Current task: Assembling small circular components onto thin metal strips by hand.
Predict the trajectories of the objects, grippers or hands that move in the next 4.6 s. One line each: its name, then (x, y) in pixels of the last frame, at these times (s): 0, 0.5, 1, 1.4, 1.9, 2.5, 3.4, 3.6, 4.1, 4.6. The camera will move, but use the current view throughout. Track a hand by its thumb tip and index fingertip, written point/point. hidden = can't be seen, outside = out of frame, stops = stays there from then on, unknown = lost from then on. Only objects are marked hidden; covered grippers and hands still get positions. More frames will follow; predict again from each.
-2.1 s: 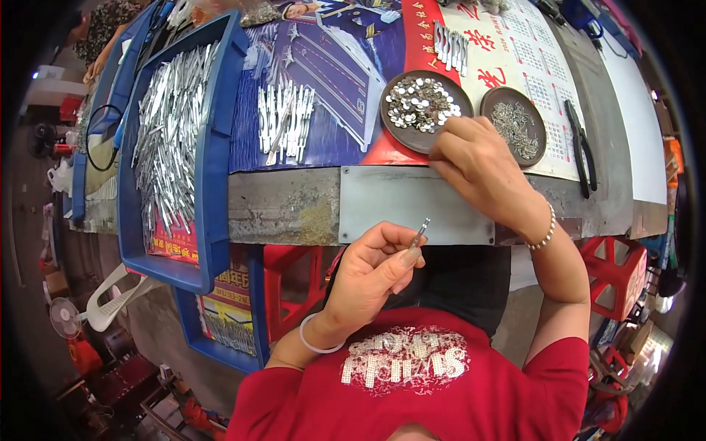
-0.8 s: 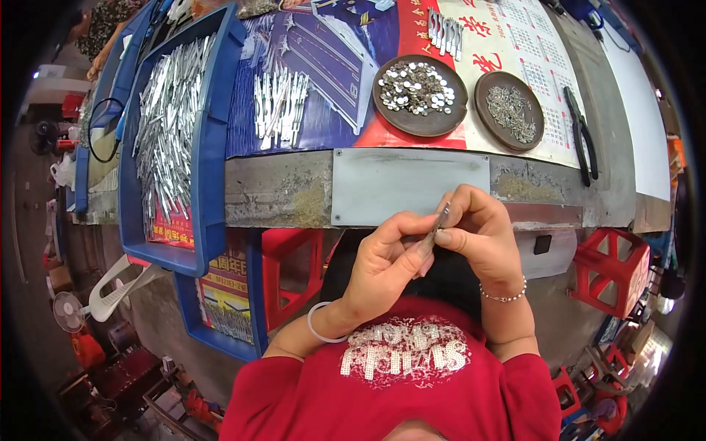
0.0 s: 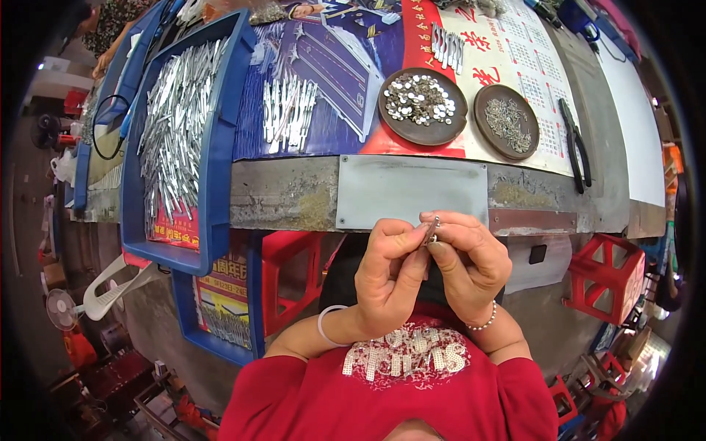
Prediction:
thin metal strip: (430, 232) (435, 227) (448, 234) (457, 243) (468, 247) (444, 243) (419, 237) (427, 240) (414, 226) (429, 246)
left hand: (422, 255)/(423, 232) (422, 252)/(429, 227) (428, 260)/(440, 235) (439, 267)/(444, 247) (447, 269)/(457, 249) (431, 263)/(431, 253) (409, 259)/(410, 243) (411, 262)/(413, 246) (401, 250)/(406, 236) (417, 252)/(429, 249)
right hand: (429, 242)/(435, 227) (431, 239)/(437, 225) (438, 244)/(445, 233) (438, 247)/(448, 248) (448, 249)/(458, 249) (467, 193)/(527, 155) (433, 217)/(443, 232) (426, 223)/(440, 242) (399, 234)/(422, 237) (441, 214)/(442, 236)

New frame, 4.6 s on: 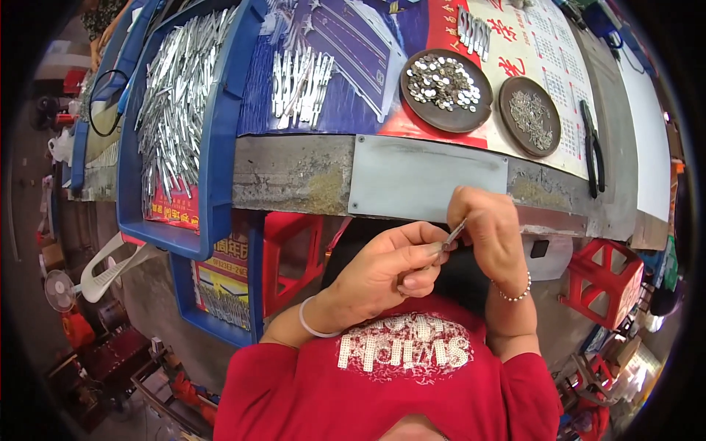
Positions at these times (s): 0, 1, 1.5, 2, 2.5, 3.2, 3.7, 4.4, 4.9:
thin metal strip: hidden hidden hidden hidden (154, 178) (452, 264) (428, 221) (448, 230) (460, 237)
left hand: (434, 245)/(447, 243) (286, 117)/(273, 99) (287, 135)/(271, 120) (153, 184)/(154, 180) (154, 187)/(150, 188) (436, 275)/(451, 250) (424, 227)/(438, 226) (442, 226)/(457, 233) (456, 233)/(469, 242)
right hand: (465, 209)/(461, 230) (466, 215)/(465, 221) (468, 207)/(469, 217) (467, 202)/(469, 213) (464, 201)/(467, 212) (539, 147)/(546, 132) (543, 119)/(547, 120) (557, 107)/(555, 114) (554, 110)/(549, 112)

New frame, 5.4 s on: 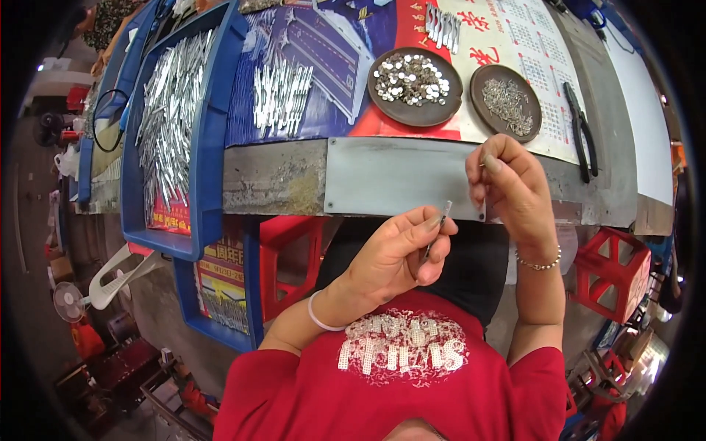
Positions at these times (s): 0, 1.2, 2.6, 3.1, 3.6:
thin metal strip: (437, 228) (424, 225) (429, 246) (430, 242) (437, 255)
left hand: (430, 217)/(449, 226) (418, 215)/(424, 230) (423, 247)/(423, 261) (423, 244)/(423, 255) (426, 257)/(423, 269)
right hand: (492, 154)/(486, 162) (433, 204)/(445, 203) (430, 239)/(443, 235) (430, 229)/(441, 228) (432, 250)/(445, 245)

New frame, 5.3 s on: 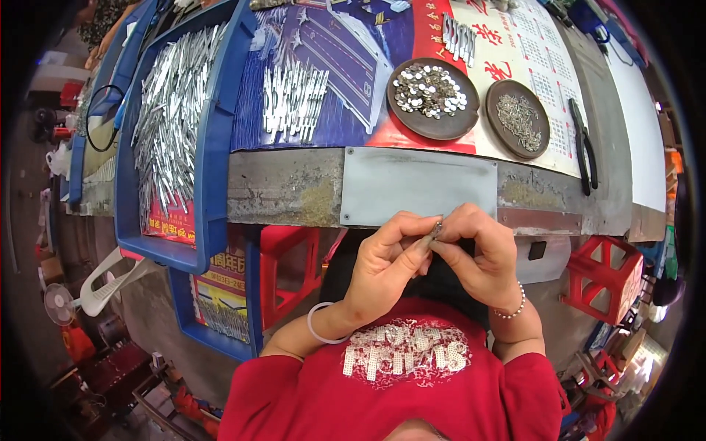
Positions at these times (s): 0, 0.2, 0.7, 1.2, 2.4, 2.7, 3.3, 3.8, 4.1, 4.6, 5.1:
thin metal strip: (431, 235) (441, 238) (440, 240) (449, 239) (448, 251) (446, 264) (469, 227) hidden hidden hidden hidden
left hand: (426, 244)/(437, 219) (433, 254)/(446, 227) (436, 259)/(442, 237) (440, 260)/(446, 239) (439, 266)/(440, 254) (438, 270)/(440, 263) (448, 235)/(463, 227) (417, 18)/(411, 16) (464, 47)/(451, 38) (157, 192)/(157, 195) (145, 187)/(143, 191)
right hand: (438, 245)/(447, 240) (442, 246)/(455, 241) (443, 245)/(451, 234) (441, 240)/(450, 239) (448, 259)/(512, 199) (440, 254)/(460, 237) (544, 224)/(515, 231) (529, 219)/(507, 218) (539, 217)/(516, 217) (534, 207)/(515, 219) outside

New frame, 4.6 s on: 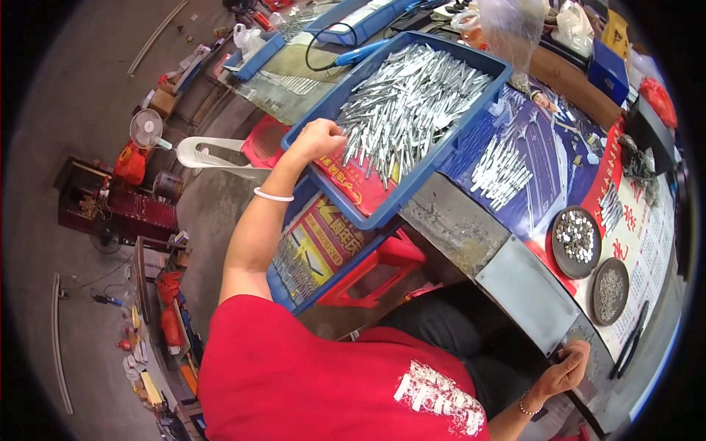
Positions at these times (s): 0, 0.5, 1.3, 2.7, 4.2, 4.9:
thin metal strip: hidden (333, 122) (509, 329) (541, 326) (545, 324) (542, 338)
left hand: (345, 140)/(340, 141) (333, 127)/(327, 127) (512, 331)/(523, 323) (534, 322)/(536, 335) (538, 319)/(531, 330) (535, 336)/(523, 343)
right hand: (581, 352)/(563, 355) (373, 417)/(379, 398) (506, 348)/(515, 341) (629, 303)/(627, 309) (545, 333)/(554, 329) (537, 342)/(544, 345)

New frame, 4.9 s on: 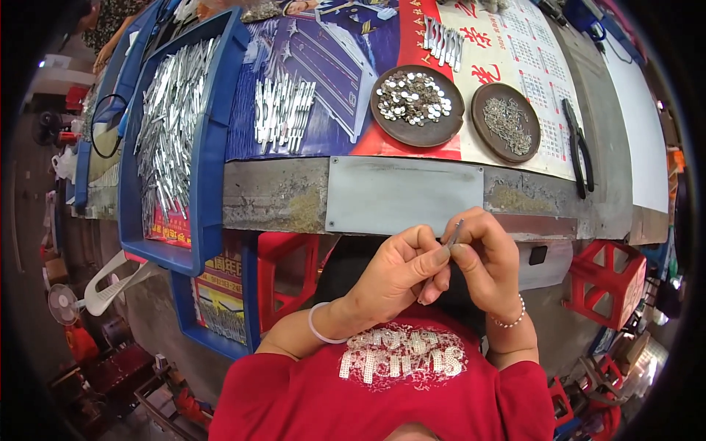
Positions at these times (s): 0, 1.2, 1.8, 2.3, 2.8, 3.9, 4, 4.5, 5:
thin metal strip: (451, 239) (439, 242) (441, 235) (443, 239) (440, 245) (441, 255) (443, 262) (437, 259) (427, 274)
left hand: (439, 245)/(433, 260) (426, 251)/(420, 262) (432, 247)/(429, 259) (430, 245)/(428, 259) (426, 252)/(423, 264) (431, 262)/(427, 273) (434, 269)/(429, 279) (425, 265)/(437, 256) (424, 279)/(432, 270)
right hand: (450, 247)/(461, 244) (435, 253)/(442, 246) (443, 243)/(451, 242) (442, 246)/(446, 247) (438, 250)/(446, 251) (437, 262)/(448, 255) (439, 273)/(449, 264) (462, 248)/(455, 245) (436, 256)/(453, 270)

